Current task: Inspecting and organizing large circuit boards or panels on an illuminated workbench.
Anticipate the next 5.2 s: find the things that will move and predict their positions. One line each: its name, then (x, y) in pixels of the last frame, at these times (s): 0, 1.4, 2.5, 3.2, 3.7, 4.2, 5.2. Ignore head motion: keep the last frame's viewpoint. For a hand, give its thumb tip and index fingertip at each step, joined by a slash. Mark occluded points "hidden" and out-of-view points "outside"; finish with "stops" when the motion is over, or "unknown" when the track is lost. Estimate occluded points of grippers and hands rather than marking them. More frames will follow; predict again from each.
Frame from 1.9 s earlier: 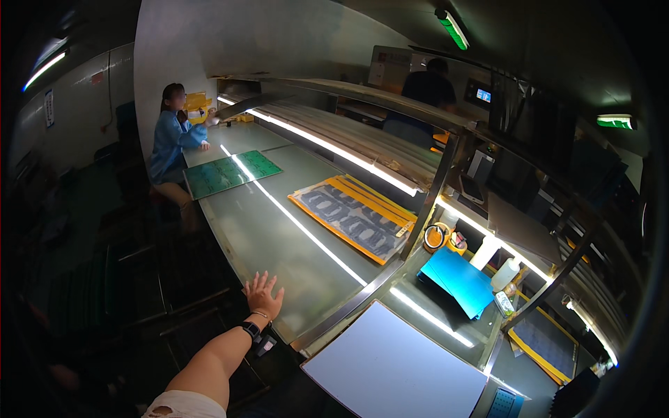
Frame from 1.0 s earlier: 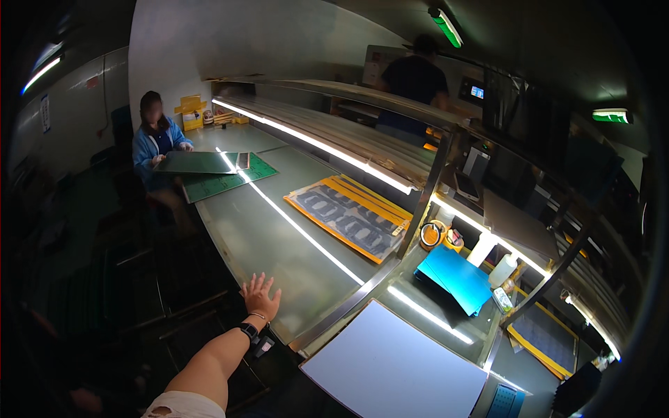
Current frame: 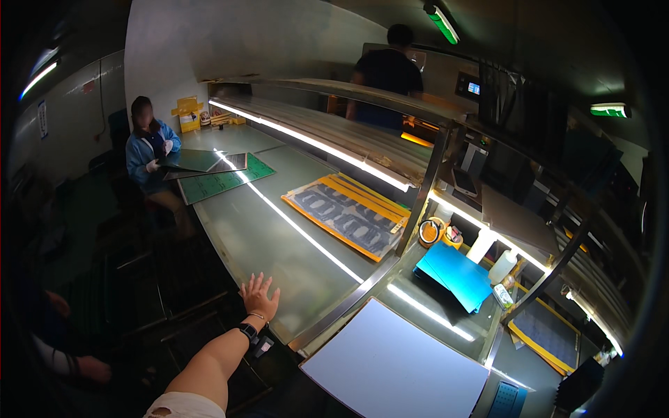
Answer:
white copper-edged circuit panel: hidden hidden hidden hidden (360, 140) (353, 137) (241, 266)
clear film with sparse circuit marks: hidden hidden hidden hidden hidden (361, 139) (248, 268)

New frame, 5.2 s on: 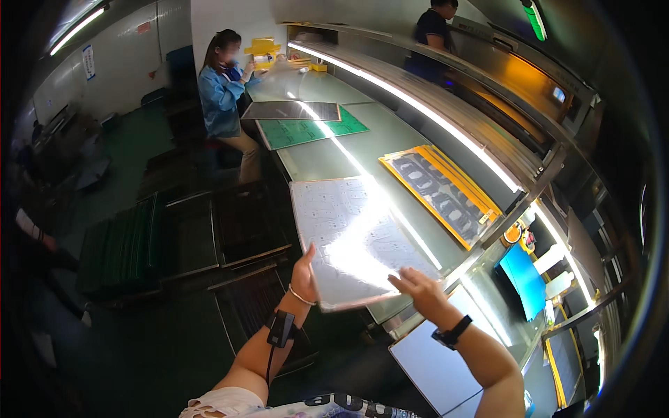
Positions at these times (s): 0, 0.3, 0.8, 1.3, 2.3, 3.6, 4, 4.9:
white copper-edged circuit panel: (350, 240) (344, 253) (345, 249) (333, 253) (354, 249) stops
clear film with sparse circuit marks: (350, 240) (344, 254) (348, 250) (398, 234) (452, 372) (465, 372) stops
left hand: (308, 244)/(336, 244) (303, 281)/(326, 278) (286, 280)/(317, 275) (310, 281)/(311, 284) (415, 307)/(402, 312) (436, 285)/(431, 287) (438, 295)/(450, 282) (443, 299)/(451, 289)
right hand: (412, 291)/(393, 276) (331, 341)/(333, 316) (325, 326)/(327, 317) (438, 206)/(431, 201) outside outside outside (496, 405)/(509, 393)

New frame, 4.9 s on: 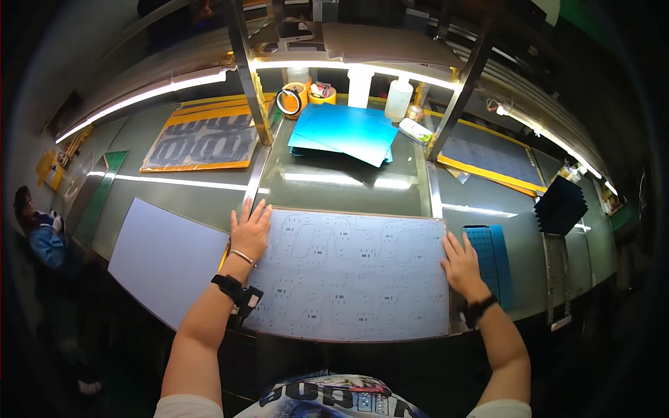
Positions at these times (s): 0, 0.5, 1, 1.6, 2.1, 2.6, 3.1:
white copper-edged circuit panel: (347, 276) (347, 276) (347, 276) (342, 269) (315, 284) (266, 308) (266, 308)
white copper-edged circuit panel: (167, 259) (167, 259) (167, 259) (167, 259) (165, 261) (154, 243) (145, 280)
left hand: (269, 225)/(269, 208) (281, 230)/(267, 206) (277, 283)/(250, 254) (252, 312)/(258, 318) (165, 298)/(177, 298) (157, 297)/(159, 286) (131, 320)/(139, 282)
right hand: (444, 263)/(447, 241) (440, 241)/(443, 218) (443, 356)/(454, 330) (380, 321)/(368, 309) unknown

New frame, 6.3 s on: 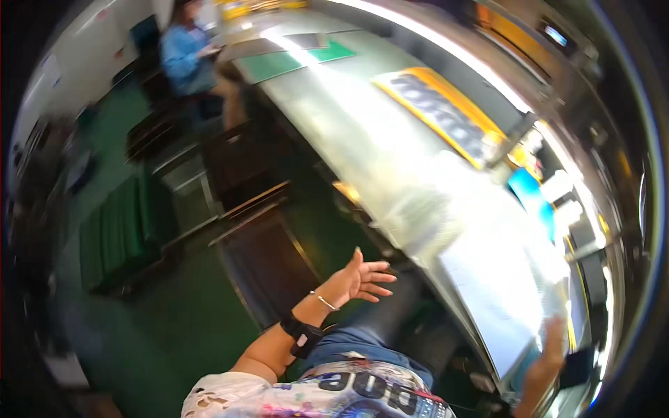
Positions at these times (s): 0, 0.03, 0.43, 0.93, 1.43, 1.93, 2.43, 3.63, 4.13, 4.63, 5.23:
white copper-edged circuit panel: (497, 293) (497, 293) (497, 293) (497, 293) (497, 293) (497, 293) (497, 293) (497, 293) (497, 293) (519, 343) (580, 88)
clear film with dense dotted pattern: (497, 261) (503, 274) (492, 304) (490, 319) (493, 315) (489, 311) (487, 304) (468, 315) (468, 315) (468, 319) (545, 81)
left hand: (353, 256)/(380, 272) (361, 253)/(388, 270) (378, 285)/(377, 279) (397, 272)/(397, 265) (420, 257)/(422, 251) (420, 265)/(419, 261) (417, 268)/(419, 260) (459, 244)/(460, 219) (459, 238)/(459, 212) (415, 324)/(414, 326) (409, 168)/(431, 165)
right hand: (553, 340)/(547, 322) (535, 357)/(533, 338) (445, 398)/(462, 383) (473, 402)/(471, 399) (483, 395)/(483, 398) (481, 400)/(482, 403) (482, 399)/(483, 402) (515, 344)/(525, 331) (471, 405)/(486, 392) (469, 407)/(469, 401) (556, 226)/(563, 216)

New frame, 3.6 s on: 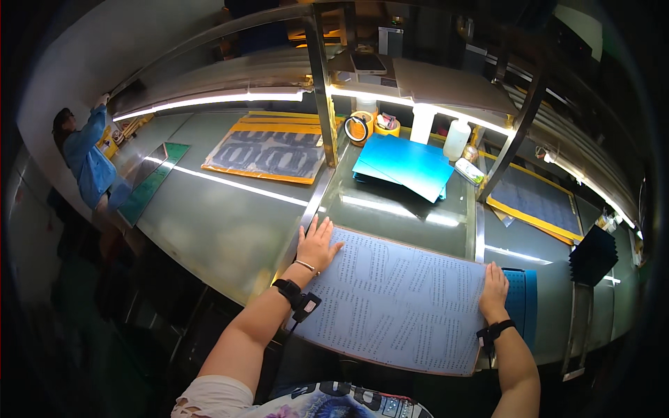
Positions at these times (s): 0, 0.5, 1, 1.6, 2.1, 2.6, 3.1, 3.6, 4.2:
white copper-edged circuit panel: (392, 303) (392, 303) (387, 317) (187, 104) (224, 28) hidden hidden hidden hidden
clear film with dense dotted pattern: (392, 303) (392, 303) (389, 308) (210, 97) hidden hidden hidden hidden hidden
white copper-edged circuit panel: hidden hidden hidden hidden (228, 87) (229, 96) (211, 262) (216, 270) (219, 280)
clear film with dense dotted pattern: hidden hidden hidden hidden hidden (232, 95) (210, 263) (212, 272) (206, 240)
left hand: (341, 246)/(330, 224) (338, 241)/(325, 219) (331, 341)/(342, 340) (179, 257)/(206, 235) (220, 349)/(229, 345) (201, 304)/(215, 298) (195, 295)/(215, 278) (200, 316)/(232, 289) (214, 315)/(221, 314)
right hand: (489, 285)/(491, 265) (471, 373)/(479, 352) (458, 382)/(456, 376) (315, 208)/(317, 192) (232, 30)/(230, 34) (261, 111)/(246, 107) (273, 314)/(254, 296) (262, 340)/(261, 330) (244, 195)/(244, 196)

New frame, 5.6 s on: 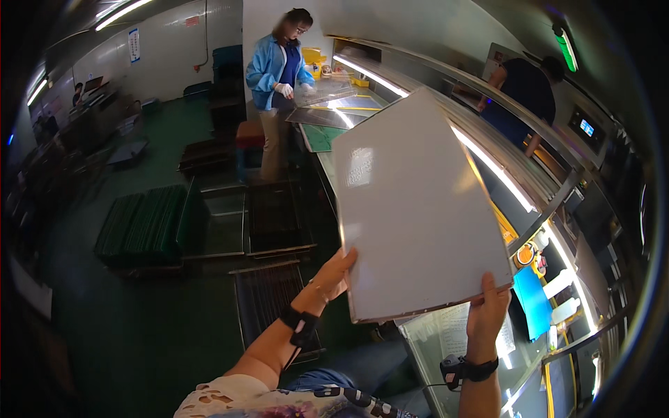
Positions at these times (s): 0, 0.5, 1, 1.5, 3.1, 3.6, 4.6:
white copper-edged circuit panel: (418, 214) (355, 247) (349, 256) (216, 264) (244, 296) (241, 301) hidden
clear film with sparse circuit marks: hidden (355, 247) (359, 232) (502, 262) (486, 306) (479, 301) (461, 344)
left hand: (353, 249)/(357, 244) (306, 264)/(340, 259) (322, 275)/(327, 274) (207, 292)/(207, 287) (248, 331)/(243, 323) (246, 334)/(241, 325) (420, 365)/(436, 349)
right hand: (485, 278)/(487, 262) (341, 329)/(341, 302) (403, 264)/(395, 266) (542, 315)/(540, 309) (526, 373)/(525, 364) (523, 359)/(524, 356) (510, 369)/(511, 362)

